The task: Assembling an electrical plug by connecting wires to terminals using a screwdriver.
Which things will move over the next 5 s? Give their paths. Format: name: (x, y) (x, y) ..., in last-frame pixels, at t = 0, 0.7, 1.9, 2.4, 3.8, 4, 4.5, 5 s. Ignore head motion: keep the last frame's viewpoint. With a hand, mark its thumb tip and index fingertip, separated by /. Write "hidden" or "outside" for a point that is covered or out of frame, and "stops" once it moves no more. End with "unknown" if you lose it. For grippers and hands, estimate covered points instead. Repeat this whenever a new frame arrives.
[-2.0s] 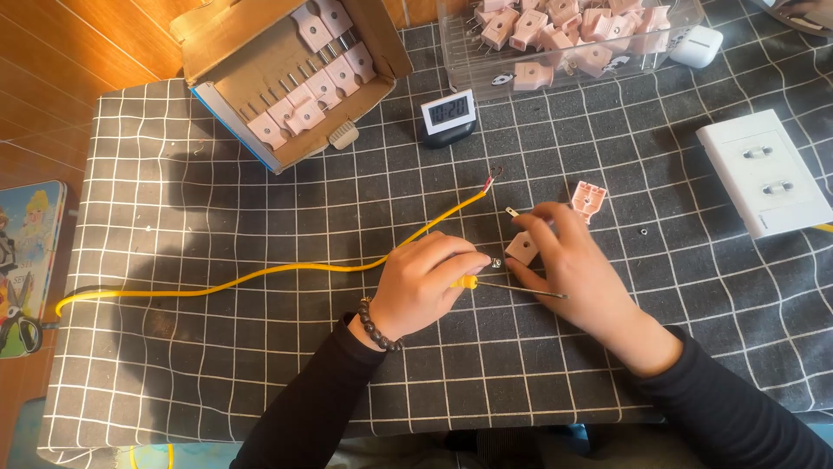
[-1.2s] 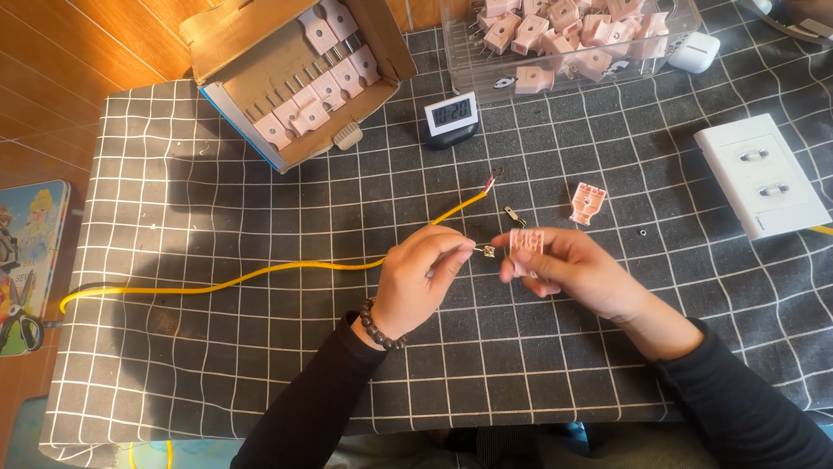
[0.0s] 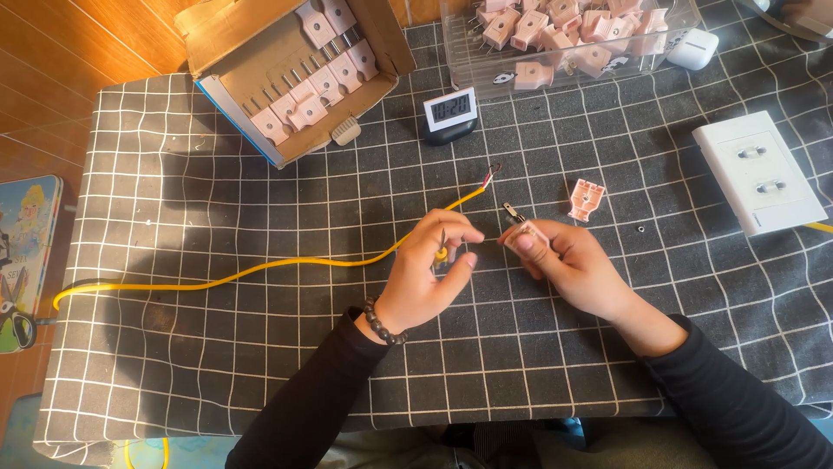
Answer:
yellow-handled screwdriver: (441, 251) (477, 235) (482, 246) (482, 245) (489, 238) (481, 240) (486, 237) (479, 237)
pink plug shell half (base): (528, 236) (563, 213) (564, 213) (563, 213) (557, 215) stops
metal plug prong: (521, 225) (554, 200) (553, 199) (553, 199) (549, 201) (545, 204) (547, 203) (557, 195)
left hand: (471, 253)/(480, 241) (472, 245)/(479, 205) (473, 251)/(481, 238) (470, 248)/(478, 239) (472, 252)/(485, 236) (480, 256)/(478, 224) (464, 248)/(485, 236) (478, 248)/(482, 224)
right hand: (518, 235)/(505, 257) (544, 211)/(542, 240) (551, 210)/(547, 227) (548, 210)/(549, 230) (548, 216)/(552, 233) (544, 216)/(547, 236) (544, 218)/(550, 240) (555, 196)/(538, 229)

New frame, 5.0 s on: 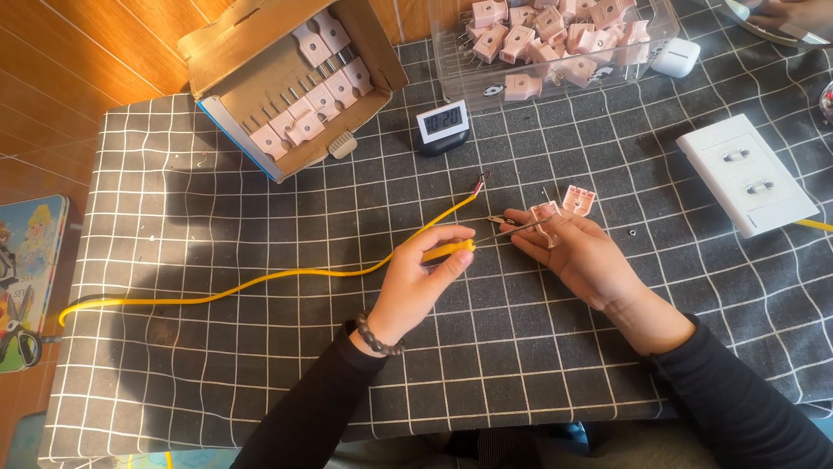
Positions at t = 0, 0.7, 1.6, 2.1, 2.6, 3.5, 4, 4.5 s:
yellow-handled screwdriver: (471, 244) (437, 290) (421, 305) (437, 309) (421, 265) (448, 249) (441, 245) (433, 243)
pink plug shell half (base): (545, 219) (543, 240) (520, 249) (511, 273) (510, 265) (555, 211) (551, 211) (546, 212)
metal plug prong: (547, 201) (540, 212) (514, 226) (497, 253) (516, 233) (552, 196) (552, 195) (545, 195)
metal plug prong: (501, 220) (477, 241) (483, 248) (495, 271) (513, 245) (544, 200) (542, 196) (536, 195)
left hand: (471, 254)/(474, 231) (461, 252)/(468, 227) (465, 258)/(474, 245) (474, 272)/(490, 263) (467, 259)/(467, 244) (468, 266)/(466, 251) (462, 258)/(463, 247) (459, 254)/(465, 234)
right hand: (544, 202)/(529, 234) (543, 224)/(523, 259) (510, 239)/(500, 262) (505, 259)/(494, 293) (500, 263)/(500, 291) (540, 212)/(531, 233) stops

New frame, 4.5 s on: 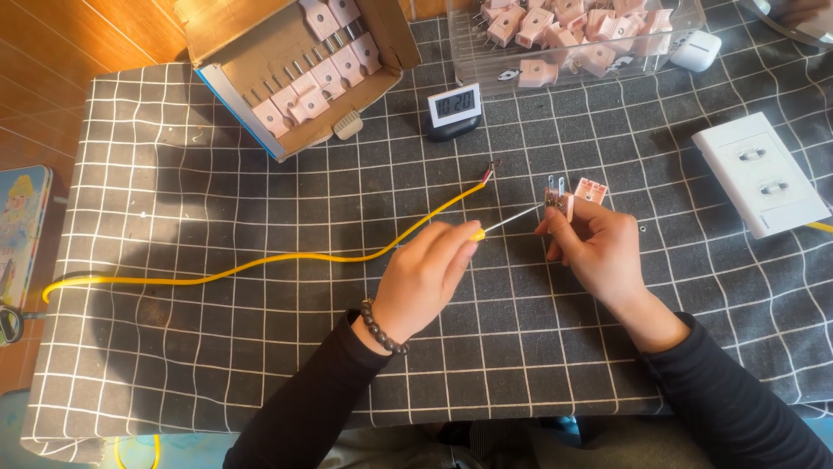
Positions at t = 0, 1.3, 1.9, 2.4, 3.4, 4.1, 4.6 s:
pink plug shell half (base): (561, 206) (556, 210) (589, 190) (539, 217) (557, 212) (540, 235) (547, 225)
pink plug shell half (cover): (591, 193) (591, 193) hidden hidden (495, 248) stops
metal plug prong: (561, 188) (555, 192) (597, 173) (542, 203) (563, 194) (536, 213) (551, 202)
metal plug prong: (551, 188) (546, 192) (583, 174) (530, 205) (548, 196) (525, 217) (538, 203)
left hand: (472, 245)/(479, 224) (471, 242)/(472, 220) (460, 237)/(465, 229) (477, 254)/(492, 241) (490, 278)/(501, 261) (503, 273)/(503, 225) (489, 268)/(500, 220)
right hand: (550, 208)/(544, 232) (549, 213)/(543, 237) (586, 188)/(578, 188) (531, 218)/(527, 238) (551, 207)/(530, 214) (538, 226)/(510, 246) (546, 219)/(516, 230)

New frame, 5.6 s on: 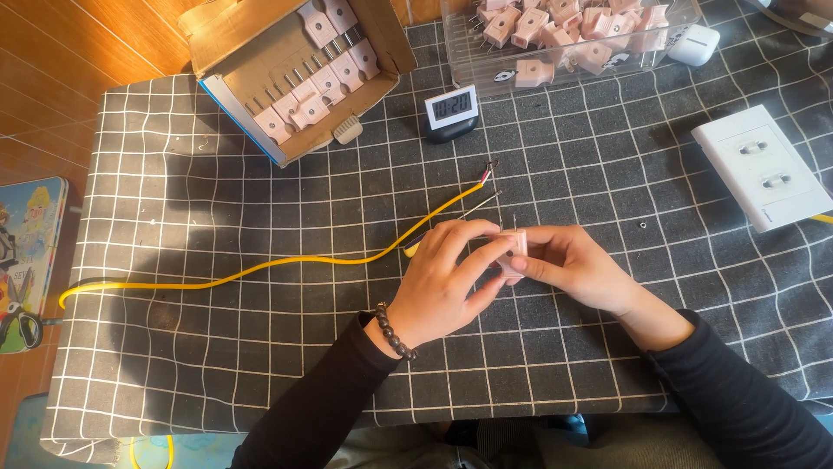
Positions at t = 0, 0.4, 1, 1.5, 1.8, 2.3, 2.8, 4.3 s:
pink plug shell half (base): (519, 250) (548, 209) (527, 221) (504, 240) (498, 245) (493, 247) (482, 242) (482, 244)
pink plug shell half (cover): (512, 251) (546, 210) (524, 222) (500, 243) (494, 248) (490, 249) (480, 246) (481, 248)
tiny metal nut: (643, 224) (643, 224) (643, 224) (643, 224) (643, 224) (643, 224) (643, 224) (503, 236)
left hand: (500, 272)/(518, 240) (483, 265)/(489, 252) (482, 269)/(486, 263) (492, 258)/(496, 248) (497, 260)/(482, 237) (494, 257)/(468, 195) (485, 252)/(462, 197) (487, 258)/(470, 207)
right hand: (510, 262)/(490, 243) (543, 206)/(530, 197) (520, 231)/(520, 225) (503, 269)/(498, 245) (498, 275)/(492, 250) (497, 276)/(483, 244) (531, 240)/(590, 195) (514, 252)/(506, 233)

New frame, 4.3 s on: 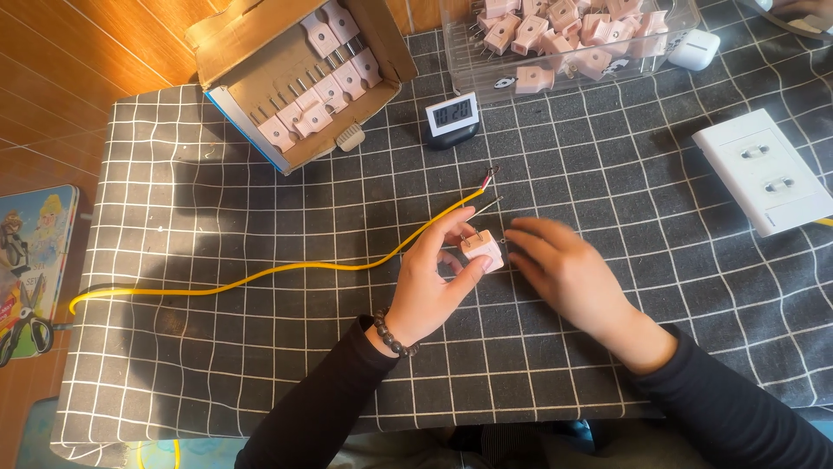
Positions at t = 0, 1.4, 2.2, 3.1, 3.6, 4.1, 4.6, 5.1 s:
yellow-handled screwdriver: (474, 215) (474, 215) (474, 215) (450, 231) (473, 240) (452, 266) (470, 247) (475, 252)
pink plug shell half (base): (483, 249) (512, 279) (493, 256) (553, 192) (564, 186) (563, 187) (561, 191) (561, 198)
pink plug shell half (cover): (482, 253) (506, 280) (490, 259) (553, 196) (564, 190) (562, 191) (558, 194) (553, 201)
left hand: (488, 263)/(470, 212) (507, 292)/(494, 221) (496, 274)/(476, 208) (453, 249)/(453, 215) (464, 244)/(462, 216) (454, 246)/(441, 244) (467, 251)/(468, 238) (480, 259)/(484, 251)
right hand: (515, 256)/(507, 238) (505, 266)/(496, 273) (494, 285)/(482, 262) (549, 215)/(548, 205) (557, 205)/(559, 193) (555, 207)/(559, 192) (554, 215)/(560, 200) (547, 221)/(568, 203)

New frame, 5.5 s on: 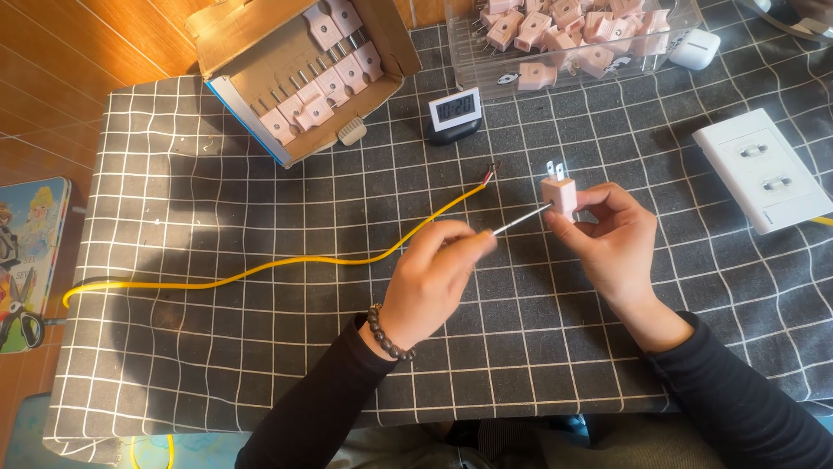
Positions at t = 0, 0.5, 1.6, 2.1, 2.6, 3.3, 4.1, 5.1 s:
yellow-handled screwdriver: (492, 236) (481, 237) (473, 244) (476, 242) (481, 238) (479, 238) (481, 237) (478, 262)
left hand: (478, 249)/(490, 235) (486, 251)/(484, 219) (457, 241)/(466, 228) (464, 244)/(471, 229) (469, 246)/(476, 229) (483, 251)/(483, 223) (475, 251)/(485, 238) (474, 247)/(504, 255)

